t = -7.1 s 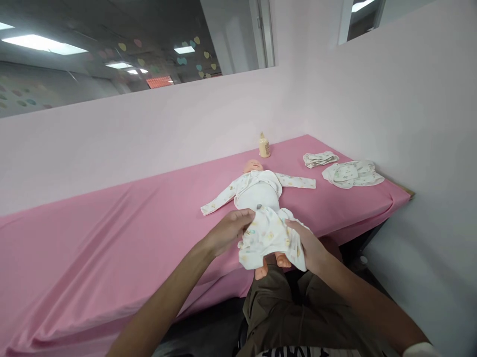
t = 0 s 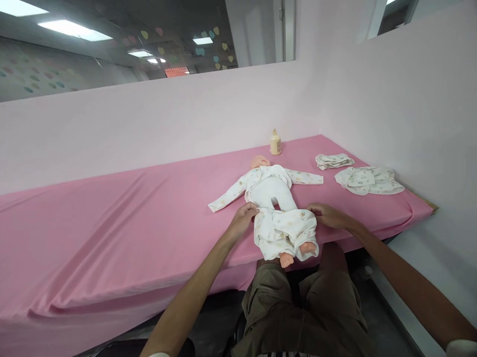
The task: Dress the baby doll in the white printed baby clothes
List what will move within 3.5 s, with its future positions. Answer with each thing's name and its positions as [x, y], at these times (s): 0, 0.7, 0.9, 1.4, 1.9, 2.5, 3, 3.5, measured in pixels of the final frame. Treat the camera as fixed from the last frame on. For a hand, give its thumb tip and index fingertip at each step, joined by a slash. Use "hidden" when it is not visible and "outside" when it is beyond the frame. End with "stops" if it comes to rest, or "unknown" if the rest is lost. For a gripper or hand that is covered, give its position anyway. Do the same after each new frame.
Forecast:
white printed baby pants: [285, 231] [284, 237] [284, 231] [284, 229] [282, 232] [280, 229] [277, 222] [275, 220]
left hand: [259, 208]/[256, 214] [260, 233]/[256, 233] [259, 223]/[256, 224] [250, 210]/[252, 206] unknown
right hand: [309, 215]/[306, 219] [305, 225]/[302, 223] [299, 213]/[300, 213] [296, 206]/[297, 205] [266, 206]/[272, 208] [257, 194]/[263, 196] [263, 185]/[266, 189] [290, 213]/[288, 212]

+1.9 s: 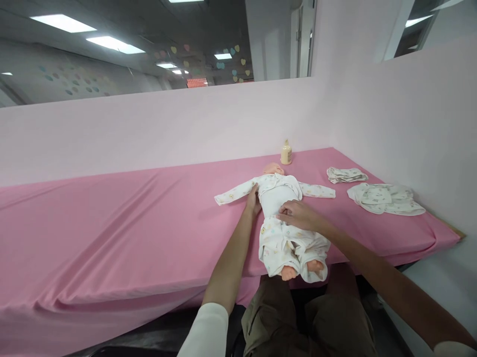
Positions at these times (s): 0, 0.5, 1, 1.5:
white printed baby pants: [292, 246] [290, 242] [286, 234] [285, 231]
right hand: [277, 216]/[283, 219] [268, 202]/[274, 206] [274, 195]/[277, 198] [301, 225]/[299, 224]

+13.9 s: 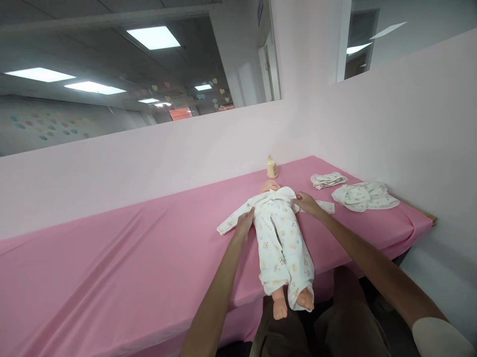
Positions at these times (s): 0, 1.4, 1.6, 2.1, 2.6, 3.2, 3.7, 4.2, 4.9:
white printed baby pants: [282, 248] [285, 262] stops
white printed baby shirt: [274, 197] [276, 209] [275, 209] [276, 211] [276, 212] [275, 209] [273, 211] stops
right hand: [294, 199]/[294, 200] [304, 226]/[302, 228] [299, 225]/[294, 220] [301, 226]/[306, 237] [311, 225]/[315, 232] [284, 228]/[283, 234] [276, 195]/[276, 200] unknown

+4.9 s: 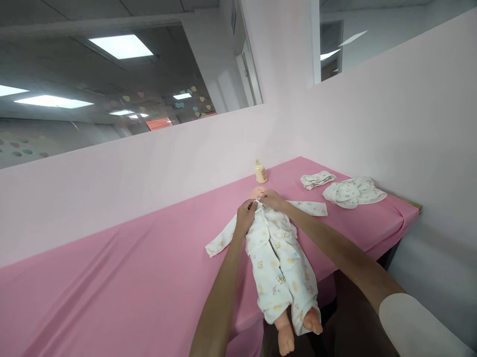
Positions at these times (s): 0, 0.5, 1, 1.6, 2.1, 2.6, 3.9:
left hand: [256, 203]/[259, 203] [252, 205]/[253, 209] [260, 212]/[263, 210] [259, 208]/[260, 214] [255, 209]/[254, 214] [256, 212]/[257, 211] [236, 214]/[236, 219]
right hand: [263, 201]/[265, 205] [262, 207]/[262, 209] [267, 205]/[266, 208] [266, 207]/[269, 211] [264, 214]/[267, 212] [269, 216]/[267, 219] [283, 205]/[284, 210]

